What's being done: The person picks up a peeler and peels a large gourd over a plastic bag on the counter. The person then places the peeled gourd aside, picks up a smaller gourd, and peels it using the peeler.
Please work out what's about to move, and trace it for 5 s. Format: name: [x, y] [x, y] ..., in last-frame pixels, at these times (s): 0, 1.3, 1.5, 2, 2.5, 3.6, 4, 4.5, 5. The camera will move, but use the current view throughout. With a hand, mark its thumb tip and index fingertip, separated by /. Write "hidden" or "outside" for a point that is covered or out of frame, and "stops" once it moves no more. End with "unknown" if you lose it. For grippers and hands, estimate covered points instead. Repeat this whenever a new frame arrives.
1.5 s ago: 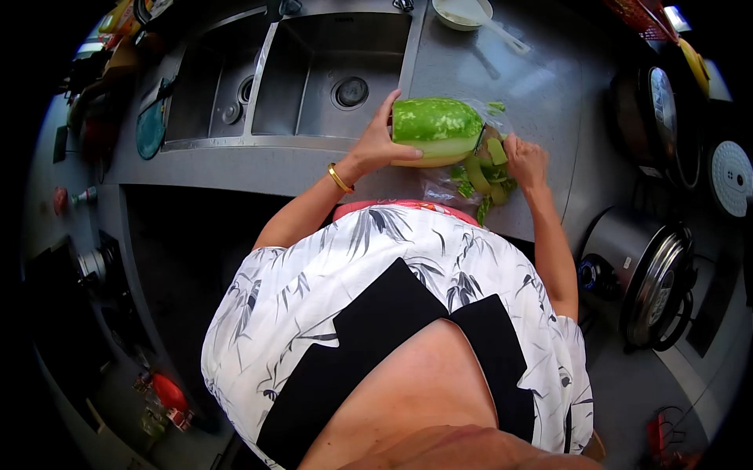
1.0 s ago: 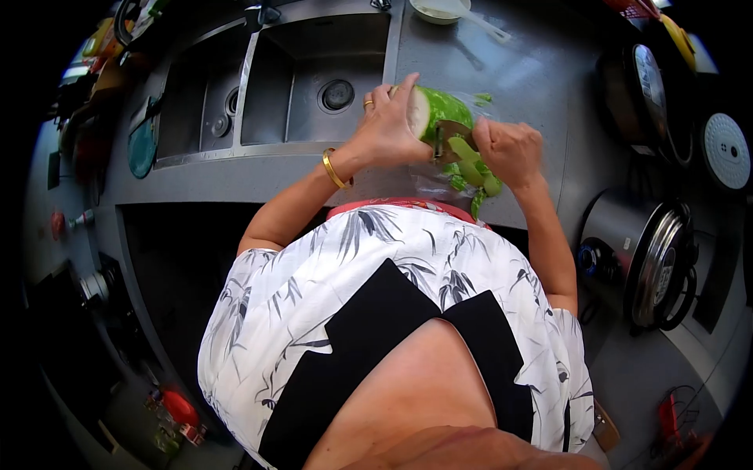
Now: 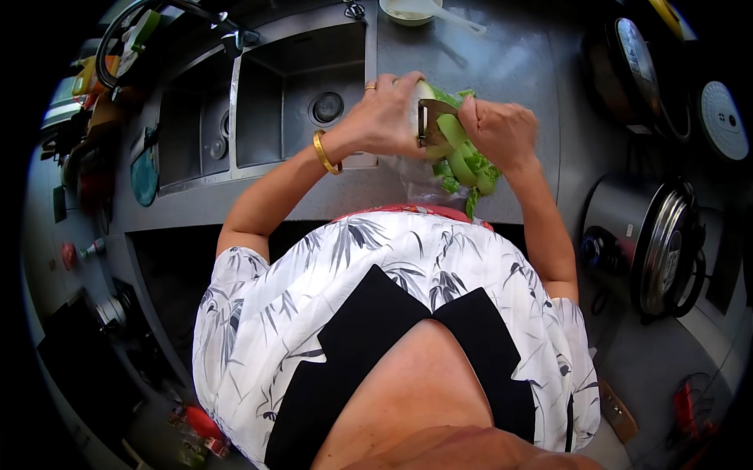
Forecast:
large green gourd: [438, 115] [416, 133] [404, 132] [404, 132] [407, 139] [430, 127] [433, 124] [424, 124] [421, 129]
metal peeler: [435, 121] [482, 138] [484, 136] [450, 128] [479, 130] [439, 137] [444, 133] [442, 133] [413, 140]
left hand: [417, 148]/[418, 78] [391, 169]/[386, 106] [379, 168]/[371, 105] [383, 158]/[375, 104] [379, 168]/[368, 105] [419, 159]/[404, 91] [418, 155]/[410, 89] [412, 160]/[394, 92] [412, 166]/[401, 102]
right hand: [466, 99]/[481, 127] [498, 129]/[509, 144] [506, 123]/[516, 142] [469, 104]/[483, 122] [499, 115]/[507, 134] [462, 109]/[483, 133] [461, 104]/[480, 125] [465, 107]/[485, 132] [431, 110]/[456, 129]

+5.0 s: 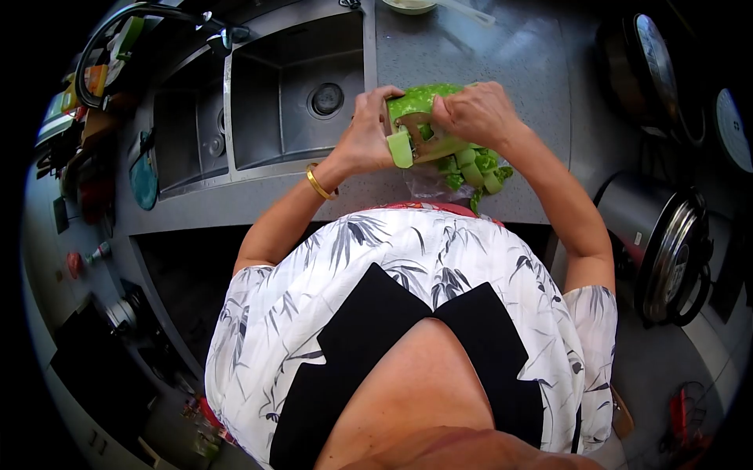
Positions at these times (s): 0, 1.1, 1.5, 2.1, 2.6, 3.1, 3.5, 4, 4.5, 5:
large green gourd: [424, 120] [424, 120] [423, 109] [428, 111] [432, 114] [430, 128] [431, 128] [414, 130] [428, 125] [402, 116]
metal peeler: [415, 132] [509, 109] [425, 126] [419, 127] [512, 107] [493, 120] [504, 120] [474, 115] [481, 111] [443, 126]
left hand: [415, 159]/[401, 91] [404, 160]/[394, 99] [411, 143]/[395, 82] [414, 144]/[402, 87] [406, 151]/[396, 91] [405, 166]/[400, 96] [396, 169]/[397, 100] [391, 166]/[376, 103] [414, 158]/[379, 95] [386, 145]/[377, 68]
right hand: [433, 100]/[462, 119] [527, 98]/[537, 118] [448, 98]/[475, 123] [437, 99]/[459, 117] [523, 84]/[539, 101] [510, 99]/[521, 116] [527, 104]/[534, 121] [492, 107]/[493, 128] [486, 110]/[479, 127] [442, 128]/[435, 140]

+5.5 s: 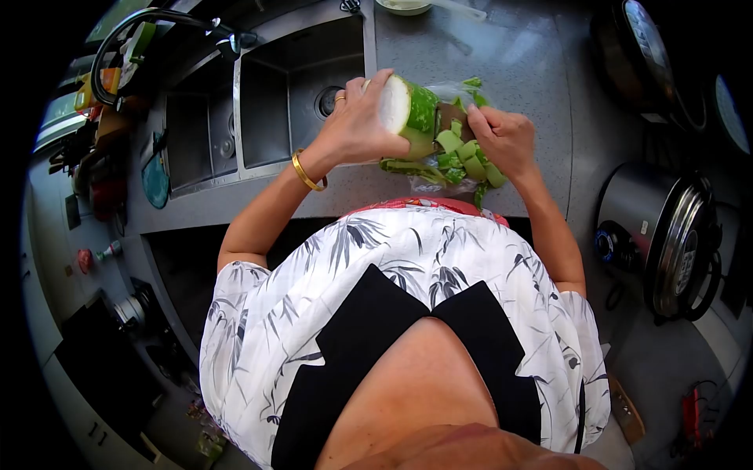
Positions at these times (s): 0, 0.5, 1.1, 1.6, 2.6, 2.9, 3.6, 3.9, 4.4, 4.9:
large green gourd: [408, 116] [420, 115] [404, 114] [410, 120] [423, 137] [414, 127] [418, 130] [418, 129] [416, 128] [423, 128]
metal peeler: [452, 119] [438, 114] [405, 122] [457, 119] [458, 132] [501, 122] [468, 114] [477, 125] [490, 110] [446, 135]
left hand: [396, 144]/[383, 77] [404, 145]/[399, 71] [391, 149]/[375, 75] [395, 146]/[370, 79] [399, 170]/[385, 109] [389, 162]/[372, 109] [396, 160]/[388, 105] [393, 164]/[386, 108] [393, 163]/[382, 109] [403, 159]/[395, 103]
right hand: [469, 109]/[480, 129] [458, 99]/[470, 118] [430, 99]/[454, 117] [477, 107]/[483, 123] [476, 113]/[487, 126] [515, 105]/[526, 122] [490, 101]/[508, 117] [498, 118]/[515, 133] [507, 123]/[517, 135] [468, 108]/[480, 121]

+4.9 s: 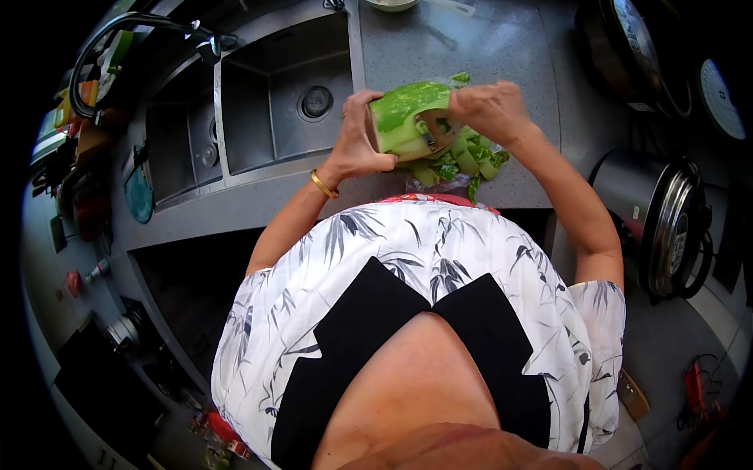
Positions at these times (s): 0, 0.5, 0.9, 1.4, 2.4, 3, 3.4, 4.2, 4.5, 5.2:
large green gourd: [412, 120] [407, 114] [409, 115] [411, 117] [403, 119] [368, 125] [382, 124] [385, 124] stops
metal peeler: [437, 126] [476, 112] [496, 102] [492, 102] [451, 106] [413, 114] [426, 109] [453, 116] [389, 124] [401, 129]
left hand: [393, 154]/[381, 95] [384, 149]/[370, 93] [381, 152]/[369, 95] [379, 154]/[371, 93] [389, 154]/[351, 96] [354, 162]/[339, 88] [371, 153]/[356, 85] [367, 156]/[360, 83] [373, 150]/[370, 78] [367, 147]/[365, 77]
right hand: [458, 97]/[470, 110] [497, 88]/[507, 104] [511, 75]/[521, 90] [508, 80]/[520, 96] [461, 101]/[449, 102] [420, 118]/[405, 119] [446, 99]/[451, 111] [467, 95]/[481, 115] [407, 94]/[435, 112] [421, 98]/[444, 117]

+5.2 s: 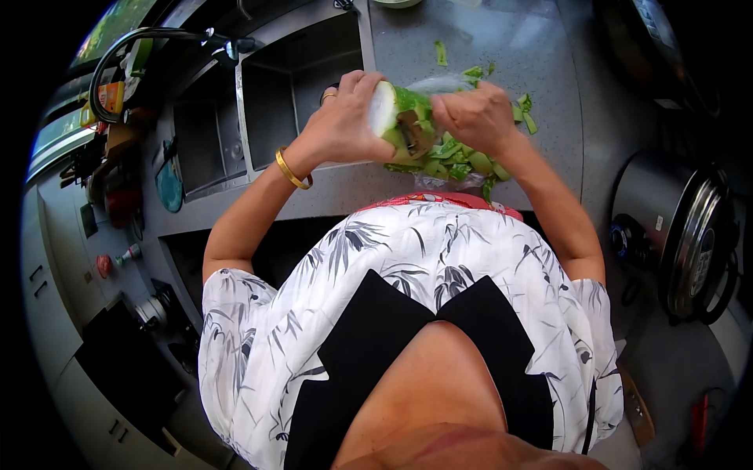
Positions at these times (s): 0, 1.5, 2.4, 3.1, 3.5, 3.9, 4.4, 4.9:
large green gourd: [402, 121] [395, 133] [401, 134] [413, 135] [411, 139] [408, 141] [411, 134] [407, 134]
metal peeler: [415, 129] [444, 116] [402, 147] [424, 142] [461, 124] [429, 135] [426, 131] [478, 124]
left hand: [384, 146]/[380, 79] [376, 164]/[368, 97] [392, 169]/[381, 103] [400, 171]/[393, 100] [394, 176]/[390, 109] [391, 176]/[392, 113] [395, 166]/[391, 100] [387, 168]/[380, 101]
right hand: [433, 99]/[458, 116] [464, 96]/[479, 110] [425, 111]/[447, 129] [439, 105]/[463, 124] [473, 102]/[486, 116] [434, 110]/[452, 122] [441, 106]/[455, 119] [495, 106]/[499, 118]

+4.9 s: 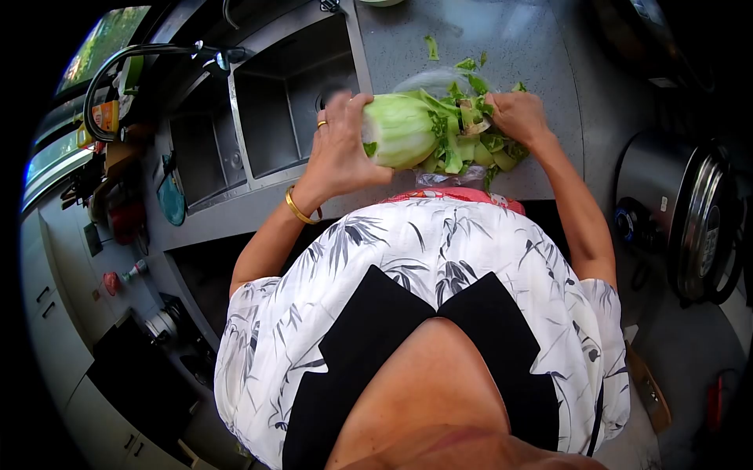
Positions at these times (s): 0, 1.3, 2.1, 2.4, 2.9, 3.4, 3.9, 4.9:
large green gourd: [399, 130] [388, 118] [416, 114] [410, 113] [413, 112] [419, 110] [429, 110] [428, 111]
metal peeler: [473, 115] [447, 79] [443, 104] [506, 113] [465, 105] [449, 106] [452, 117] [484, 107]
left hand: [381, 166]/[368, 99] [375, 155]/[344, 100] [412, 151]/[379, 92] [401, 148]/[368, 97] [403, 148]/[385, 87] [424, 147]/[405, 83] [422, 145]/[405, 84] [419, 151]/[403, 81]
right hand: [488, 95]/[494, 107] [452, 75]/[438, 93] [448, 77]/[478, 94] [514, 92]/[533, 111] [484, 77]/[505, 100] [463, 76]/[484, 95] [466, 87]/[491, 110] [501, 86]/[516, 108]

